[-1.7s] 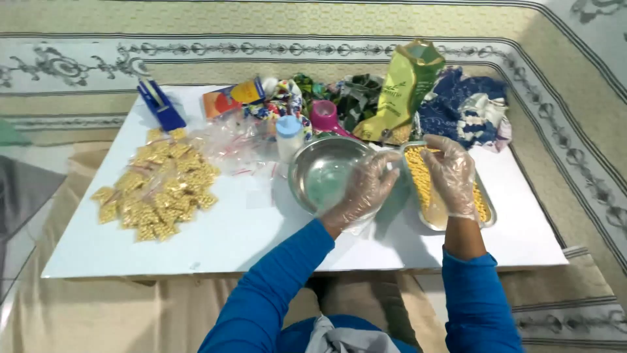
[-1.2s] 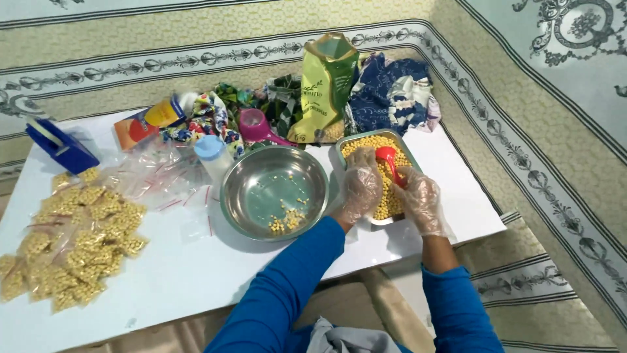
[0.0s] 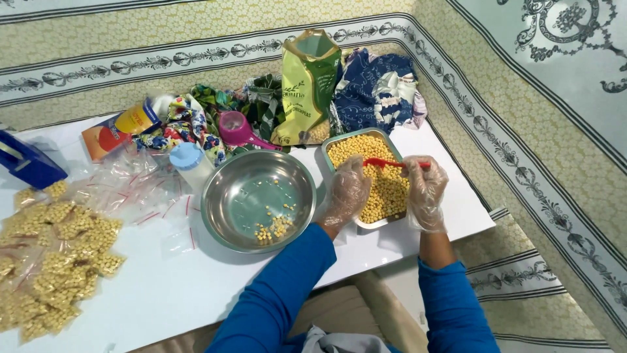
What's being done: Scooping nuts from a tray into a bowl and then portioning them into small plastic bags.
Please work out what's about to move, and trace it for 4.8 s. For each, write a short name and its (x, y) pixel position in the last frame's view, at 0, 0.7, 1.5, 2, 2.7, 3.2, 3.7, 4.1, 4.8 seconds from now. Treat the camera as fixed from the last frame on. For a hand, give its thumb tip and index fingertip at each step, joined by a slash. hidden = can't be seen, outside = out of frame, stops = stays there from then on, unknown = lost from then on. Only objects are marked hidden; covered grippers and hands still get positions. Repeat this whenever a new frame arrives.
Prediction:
red plastic spoon: (394, 164) (401, 175) (408, 165) (314, 166) (248, 187) (374, 163) (408, 184) (415, 186) (422, 179)
portion of yellow chickpeas: (370, 167) (376, 176) (377, 170) (293, 174) (263, 210) stops
left hand: (371, 177)/(362, 159) (374, 180)/(369, 168) (364, 165)/(365, 151) (275, 177)/(272, 162) (230, 197)/(216, 183) (348, 191)/(330, 161) (370, 206)/(375, 189) (390, 194)/(385, 180) (385, 187)/(384, 171)
right hand: (409, 157)/(403, 163) (421, 160)/(416, 156) (441, 145)/(438, 141) (338, 140)/(335, 136) (268, 179)/(267, 184) (393, 157)/(390, 151) (411, 182)/(407, 178) (436, 174)/(430, 169) (455, 162)/(450, 162)

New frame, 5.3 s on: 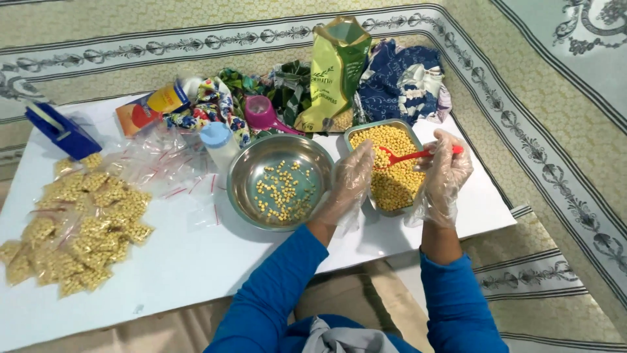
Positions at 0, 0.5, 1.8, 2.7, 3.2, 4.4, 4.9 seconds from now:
red plastic spoon: (412, 156) (294, 158) (422, 152) (440, 167) (439, 160) (266, 163) (360, 146)
left hand: (361, 153)/(368, 144) (253, 160)/(249, 145) (392, 177)/(384, 154) (402, 158)/(403, 145) (394, 157)/(394, 150) (237, 176)/(231, 159) (319, 169)/(309, 149)
right hand: (446, 134)/(441, 134) (316, 142)/(310, 137) (439, 154)/(435, 147) (471, 156)/(461, 156) (475, 147)/(463, 146) (309, 155)/(301, 155) (389, 139)/(375, 142)

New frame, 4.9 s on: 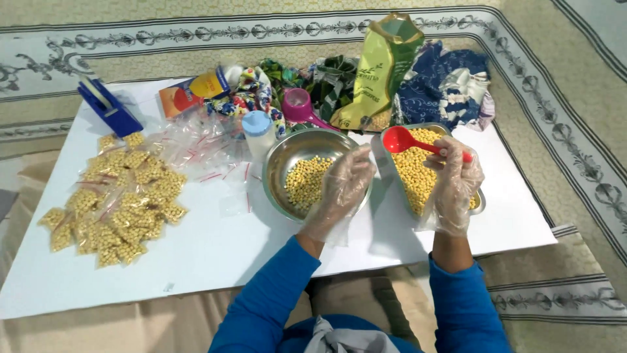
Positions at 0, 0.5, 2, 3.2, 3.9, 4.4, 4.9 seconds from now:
red plastic spoon: (422, 146) (475, 180) (449, 164) (359, 153) (451, 153) (451, 159) (437, 175)
left hand: (375, 166)/(366, 145) (442, 197)/(437, 181) (414, 158)/(409, 151) (331, 155)/(341, 151) (439, 177)/(427, 152) (445, 191)/(443, 164) (275, 129)/(259, 99)
right hand: (457, 141)/(439, 143) (488, 175)/(477, 172) (495, 144)/(480, 143) (386, 164)/(381, 158) (460, 170)/(460, 165) (452, 178)/(456, 168) (334, 136)/(329, 123)

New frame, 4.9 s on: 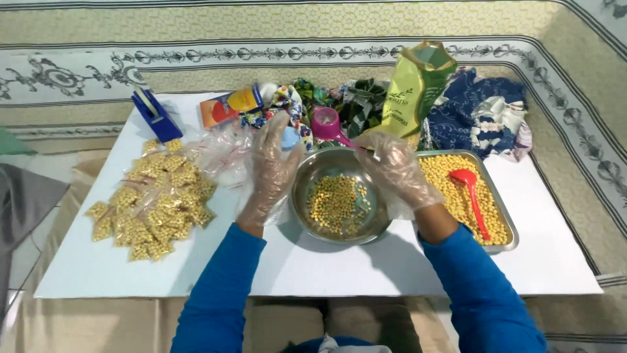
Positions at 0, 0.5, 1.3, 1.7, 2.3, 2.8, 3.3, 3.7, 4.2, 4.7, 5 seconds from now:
squeeze bottle with blue cap: (291, 144) (279, 149) (319, 150) (342, 152) (339, 146) (291, 148) (284, 138) (281, 148) stops
portion of yellow chickpeas: (337, 203) (337, 203) (337, 203) (337, 203) (337, 203) (337, 203) (337, 203) (337, 203) (337, 218) (337, 209) (337, 201)
left hand: (301, 145)/(288, 117) (286, 149)/(274, 126) (315, 171)/(308, 143) (281, 166)/(282, 138) (278, 160)/(279, 136) (299, 149)/(281, 115) (292, 140)/(276, 121) (305, 160)/(289, 137) (328, 201)/(324, 185) (317, 171)/(313, 177) (327, 218)/(317, 183)
right hand: (358, 155)/(354, 142) (289, 141)/(281, 135) (305, 128)/(322, 119) (326, 136)/(351, 109) (329, 123)/(352, 116) (294, 117)/(292, 129) (302, 120)/(305, 128) (315, 154)/(309, 143) (327, 221)/(322, 189) (334, 181)/(332, 177) (354, 215)/(341, 181)

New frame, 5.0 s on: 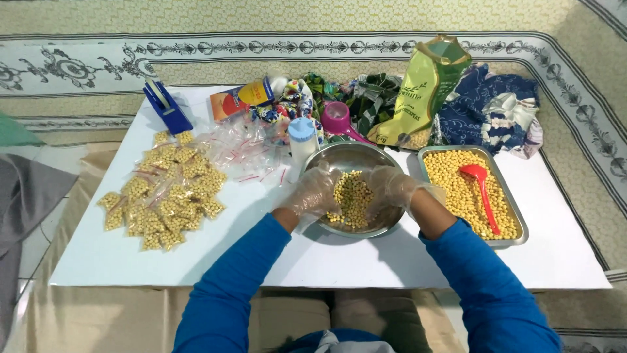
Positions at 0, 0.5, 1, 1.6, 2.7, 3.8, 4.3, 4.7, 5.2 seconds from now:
left hand: (343, 217)/(332, 181) (339, 183)/(339, 184) (339, 180)/(343, 165) (340, 215)/(334, 195) (340, 193)/(338, 178) (335, 178)/(342, 162) (343, 232)/(324, 206) (341, 196)/(345, 195) (336, 173)/(344, 162)
right hand: (371, 213)/(357, 178) (345, 201)/(341, 199) (348, 178)/(339, 173) (348, 229)/(336, 189) (337, 216)/(341, 184) (348, 174)/(342, 170) (363, 231)/(345, 181) (350, 204)/(326, 191) (339, 173)/(343, 171)

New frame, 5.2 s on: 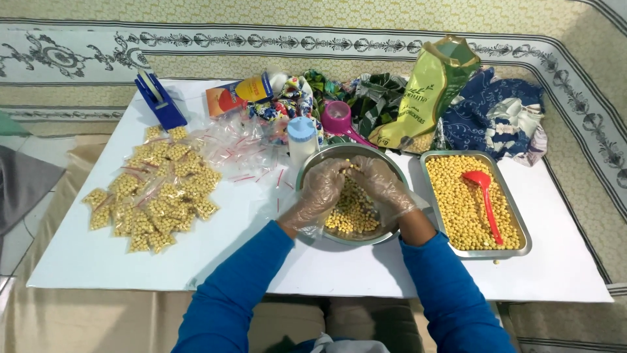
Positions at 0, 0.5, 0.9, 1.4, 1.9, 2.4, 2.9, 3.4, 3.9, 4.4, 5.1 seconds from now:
left hand: (342, 173)/(351, 162) (345, 225)/(340, 172) (341, 202)/(352, 182) (344, 178)/(355, 173) (349, 194)/(349, 161) (348, 207)/(346, 196) (345, 171)/(352, 165) (342, 219)/(339, 185) (337, 203)/(346, 203) (346, 190)/(350, 173) (327, 190)/(335, 183)
right hand: (346, 173)/(350, 171) (358, 234)/(346, 171) (356, 216)/(338, 192) (360, 178)/(356, 178) (352, 189)/(351, 159) (353, 227)/(333, 190) (347, 177)/(349, 168) (343, 224)/(350, 176) (365, 203)/(347, 200) (352, 181)/(352, 172) (363, 207)/(337, 193)

